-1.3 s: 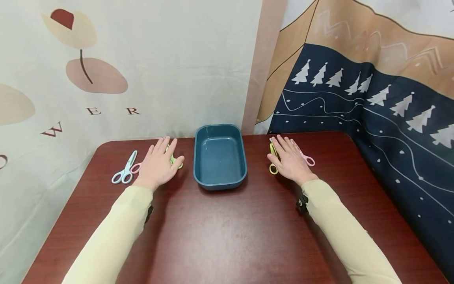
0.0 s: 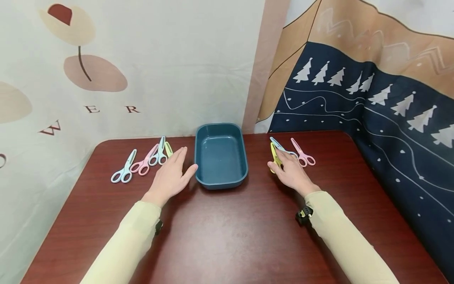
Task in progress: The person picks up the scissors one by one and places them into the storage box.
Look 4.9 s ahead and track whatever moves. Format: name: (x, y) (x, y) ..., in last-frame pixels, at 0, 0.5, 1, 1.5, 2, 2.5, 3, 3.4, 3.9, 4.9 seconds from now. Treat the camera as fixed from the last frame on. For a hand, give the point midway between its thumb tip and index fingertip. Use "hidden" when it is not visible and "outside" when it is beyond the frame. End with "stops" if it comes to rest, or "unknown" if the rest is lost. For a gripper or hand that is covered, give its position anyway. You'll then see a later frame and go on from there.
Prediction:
left hand: (184, 156) (191, 162) (196, 165) stops
right hand: (267, 156) (267, 162) (269, 164) (269, 166) (271, 165) (272, 166) (271, 166) (271, 165) (273, 162) (275, 158)

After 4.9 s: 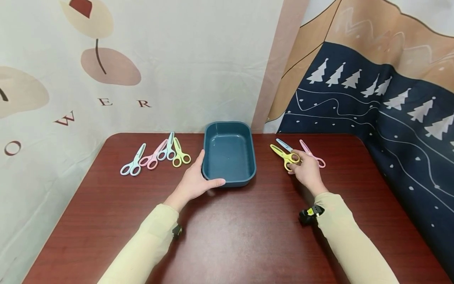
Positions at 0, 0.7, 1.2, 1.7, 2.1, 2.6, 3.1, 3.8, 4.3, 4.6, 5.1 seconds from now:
yellow scissors: (286, 156) (284, 153) (281, 149) (278, 146) (272, 145) (265, 146) (260, 146) (251, 151) (245, 155) (242, 156) (238, 160)
right hand: (284, 159) (282, 156) (279, 151) (279, 147) (272, 146) (267, 146) (263, 146) (254, 150) (248, 151) (245, 153) (240, 156)

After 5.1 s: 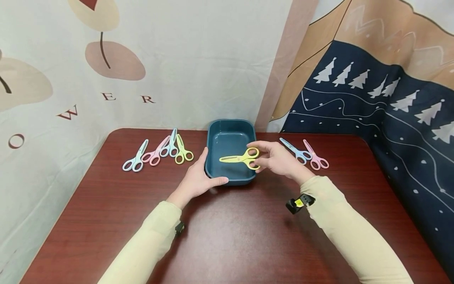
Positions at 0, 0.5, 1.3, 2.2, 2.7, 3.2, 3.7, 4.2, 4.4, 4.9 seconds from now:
yellow scissors: (242, 159) (237, 162) (235, 167) stops
right hand: (244, 155) (238, 158) (235, 161) (235, 165) (234, 167) (235, 164) (235, 165) (242, 160) (247, 157) (256, 155)

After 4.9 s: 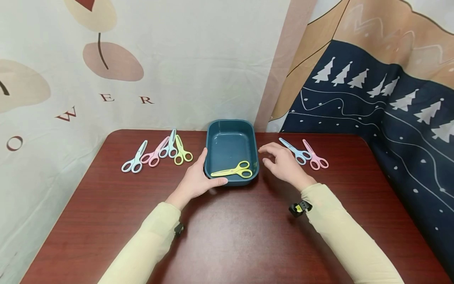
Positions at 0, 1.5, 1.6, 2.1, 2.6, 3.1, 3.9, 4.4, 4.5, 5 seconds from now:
right hand: (255, 155) (275, 156) (277, 156) (285, 155) (290, 154) (292, 155) (292, 157) (290, 160) stops

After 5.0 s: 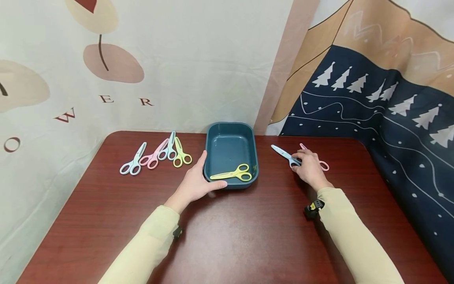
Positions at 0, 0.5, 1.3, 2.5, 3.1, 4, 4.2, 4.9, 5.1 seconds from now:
light blue scissors: (288, 156) (287, 156) (286, 157) (284, 153) (284, 150) (280, 147) (278, 147) (268, 150) (266, 151)
right hand: (288, 162) (287, 159) (289, 157) (286, 152) (287, 149) (285, 146) (283, 146) (273, 148) (270, 149)

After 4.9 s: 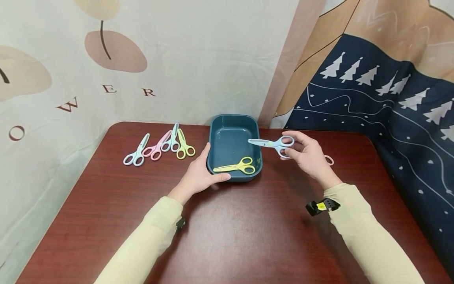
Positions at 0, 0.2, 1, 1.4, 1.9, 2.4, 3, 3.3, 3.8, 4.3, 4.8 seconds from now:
light blue scissors: (273, 144) (271, 145) (258, 148) (253, 150) (248, 154) (245, 156) (240, 159) (238, 161) (236, 165) stops
right hand: (278, 142) (275, 143) (262, 146) (257, 148) (252, 150) (248, 152) (241, 155) (239, 157) (237, 159) (235, 161) (235, 163)

